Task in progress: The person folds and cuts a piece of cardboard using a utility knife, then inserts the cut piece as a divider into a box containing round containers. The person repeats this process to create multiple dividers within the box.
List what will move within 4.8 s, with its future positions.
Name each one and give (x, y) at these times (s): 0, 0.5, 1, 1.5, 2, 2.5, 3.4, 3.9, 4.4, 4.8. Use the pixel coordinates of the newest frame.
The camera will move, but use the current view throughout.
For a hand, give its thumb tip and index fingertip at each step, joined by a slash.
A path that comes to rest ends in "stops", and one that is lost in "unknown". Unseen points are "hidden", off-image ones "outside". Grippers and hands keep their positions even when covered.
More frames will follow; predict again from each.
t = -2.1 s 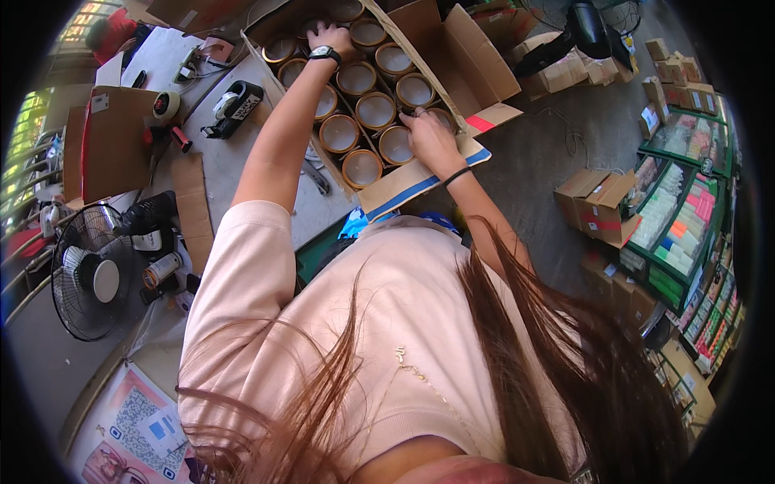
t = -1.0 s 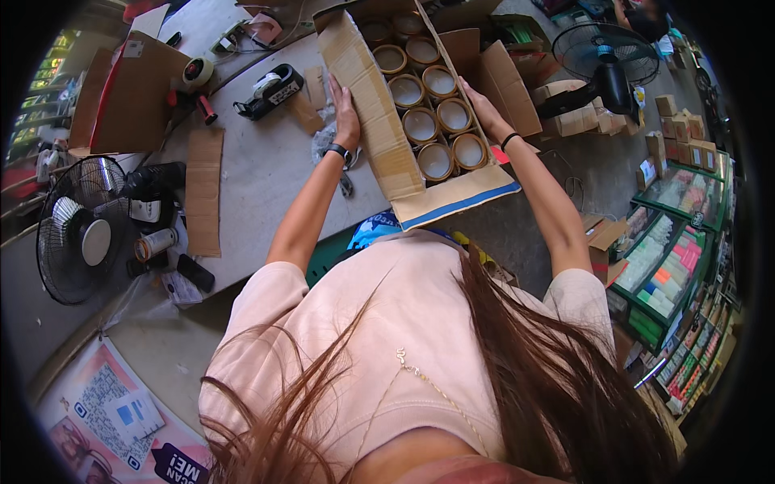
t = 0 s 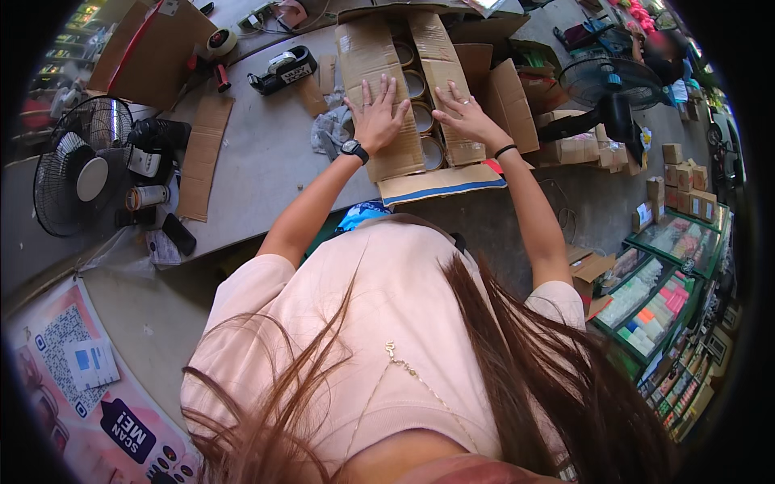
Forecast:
long cardboard strip: (203, 157) (203, 157) (203, 157) (203, 157) (203, 157) (203, 157) (208, 151) (216, 153) (242, 168) (243, 175)
utility knife: (335, 161) (335, 161) (335, 161) (335, 161) (335, 161) (335, 161) (335, 161) (333, 165) (330, 170) (305, 139)
left hand: (406, 104)/(391, 80) (422, 125)/(402, 84) (344, 120)/(333, 100) (314, 143)/(320, 143) (296, 141)/(315, 141) (284, 149)/(301, 150) (206, 177)/(179, 175) (229, 179)/(199, 168) (242, 185)/(214, 182) (232, 190)/(221, 188)
right hand: (438, 115)/(437, 89) (430, 134)/(425, 100) (499, 111)/(495, 97) (507, 112)/(513, 103) (473, 85)/(484, 64) (395, 26)/(391, 1) (278, 96)/(285, 98) (348, 173)/(354, 171) (319, 163)/(328, 166) (303, 153)/(309, 156)

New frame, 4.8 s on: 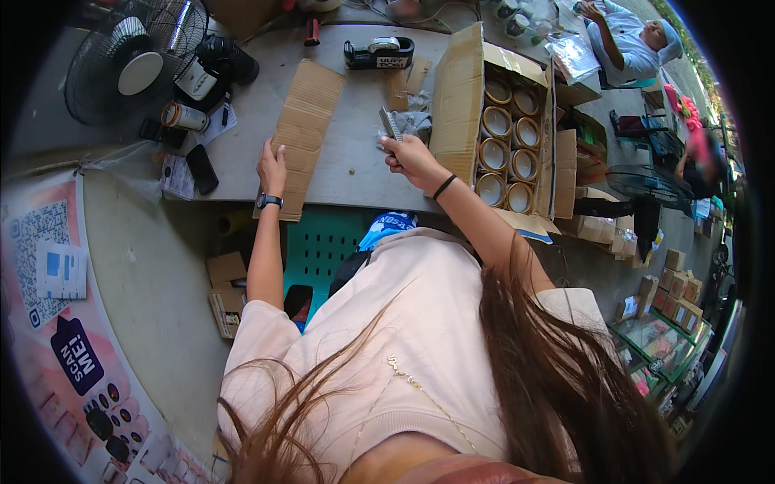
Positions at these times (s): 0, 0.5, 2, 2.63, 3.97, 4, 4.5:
cardboard box of round containers: (499, 136) (506, 147) (547, 216) stops
long cardboard strip: (302, 136) (366, 175) (429, 150) (449, 123) (488, 154) (488, 154) (485, 145)
utility knife: (391, 128) (583, 128) (551, 114) (579, 148) (538, 172) (537, 175) (540, 180)
left hand: (284, 145)/(272, 138) (357, 121)/(352, 113) (454, 91)/(442, 83) (441, 86)/(425, 91) (470, 133)/(456, 135) (469, 132)/(455, 133) (466, 125)/(452, 128)
right hand: (384, 141)/(388, 146) (566, 138)/(570, 131) (534, 125)/(532, 131) (564, 150)/(563, 154) (509, 185)/(522, 187) (508, 190)/(520, 193) (516, 187)/(519, 194)

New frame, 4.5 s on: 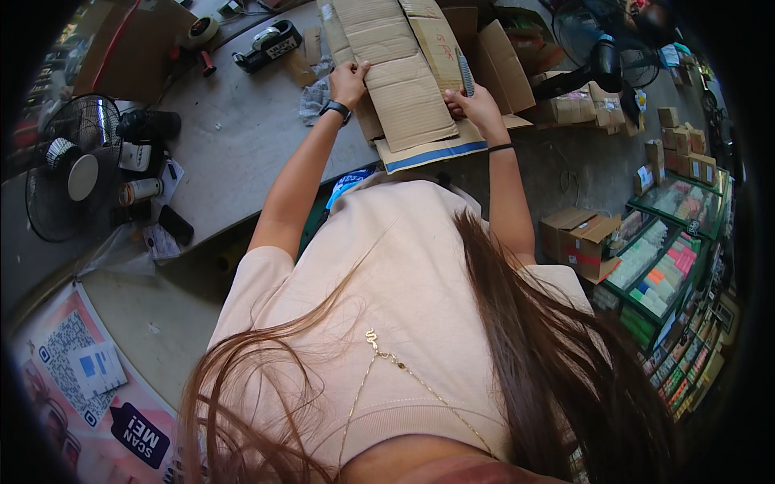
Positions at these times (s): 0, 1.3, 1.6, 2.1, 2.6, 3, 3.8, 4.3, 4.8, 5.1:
long cardboard strip: (395, 70) (359, 67) (300, 105) (227, 177) (221, 182) stops
utility knife: (466, 75) (447, 51) (339, 44) (283, 60) (242, 123) (238, 129) stops
left hand: (370, 63)/(361, 73) (331, 69)/(330, 76) (323, 97)/(296, 63) (237, 125)/(232, 123) (222, 138)/(222, 138) stops
right hand: (445, 92)/(453, 98) (418, 80)/(432, 72) (342, 81)/(347, 63) (290, 86)/(288, 70) (254, 131)/(252, 122) (249, 142)/(247, 128) (251, 140)/(253, 129) (247, 140)/(258, 133) stops

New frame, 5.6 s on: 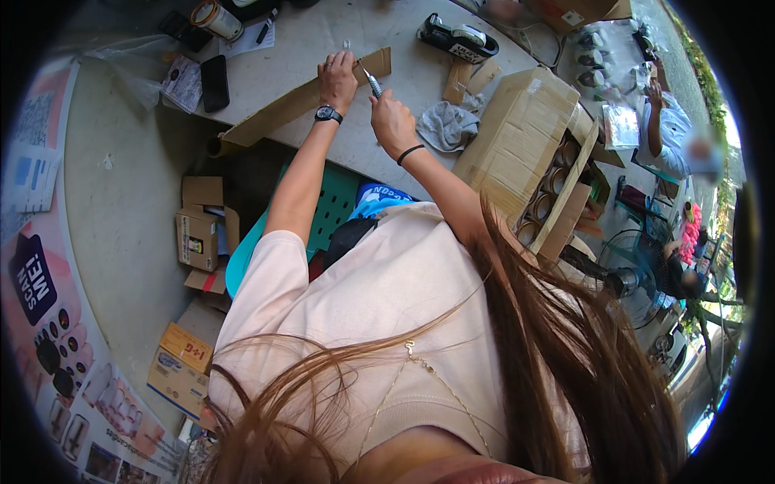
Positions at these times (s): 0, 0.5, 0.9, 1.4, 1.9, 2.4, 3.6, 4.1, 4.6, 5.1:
long cardboard strip: (305, 97) (306, 97) (308, 98) (308, 101) (309, 99) (309, 106) (309, 113) (293, 96) (278, 57) (295, 64)
utility knife: (374, 86) (370, 80) (372, 82) (375, 85) (375, 89) (375, 93) (378, 112) (369, 97) (359, 38) (415, 71)
left hand: (353, 63)/(352, 63) (355, 63)/(353, 64) (357, 66)/(353, 67) (358, 67)/(356, 68) (359, 68)/(356, 69) (375, 68)/(366, 67) (377, 85)/(369, 83) (357, 57)/(345, 57) (364, 24)/(358, 20) outside
right hand: (372, 99)/(385, 104) (371, 93)/(383, 97) (371, 96)/(383, 101) (375, 97)/(384, 101) (375, 101)/(385, 106) (376, 106)/(385, 108) (378, 122)/(388, 125) (370, 107)/(380, 113) (362, 53)/(368, 58) (414, 81)/(423, 97)

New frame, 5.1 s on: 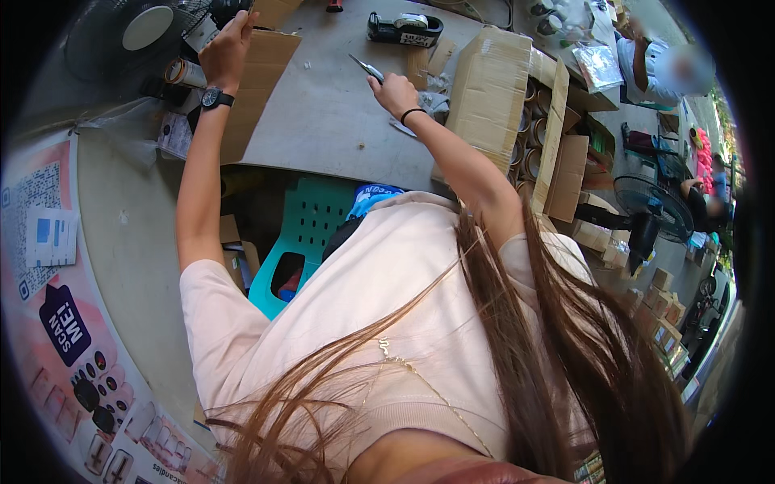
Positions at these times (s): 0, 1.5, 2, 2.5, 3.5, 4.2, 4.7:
cardboard box of round containers: (509, 119) (502, 129) (491, 132) (492, 126) (495, 129) (503, 136) (512, 135)
long cardboard strip: (252, 94) (549, 129) (584, 156) (569, 165) (568, 153) (562, 160) (570, 142)
utility knife: (371, 70) (403, 101) stops
small cardboard offcut: (276, 12) (329, 49) stops
left hand: (257, 18)/(246, 19) (518, 130)/(518, 124) (443, 63)/(455, 46) (459, 55)/(481, 42) (499, 28)/(508, 9) (468, 26)/(476, 31) (370, 96)/(358, 94)
right hand: (371, 79)/(386, 92) (560, 125)/(545, 118) (594, 156)/(586, 146) (571, 167)/(566, 159) (589, 140)/(598, 147) (581, 141)/(600, 131) (589, 146)/(597, 144)

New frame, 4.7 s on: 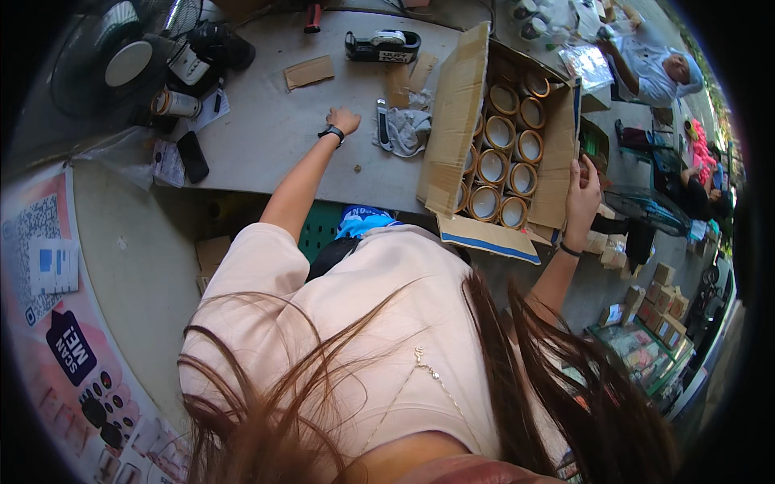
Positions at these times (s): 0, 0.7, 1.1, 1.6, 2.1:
black smartphone: (193, 157) (193, 147) (212, 139) (524, 141) (605, 221)
left hand: (357, 115)/(345, 113) (213, 156)/(187, 166) (219, 139)/(223, 148) (492, 143)/(463, 96) (471, 164)/(487, 146)
right hand: (575, 163)/(584, 159) (561, 159)/(566, 156) (537, 125)/(534, 118) (538, 132)/(505, 96) (609, 215)/(591, 174)

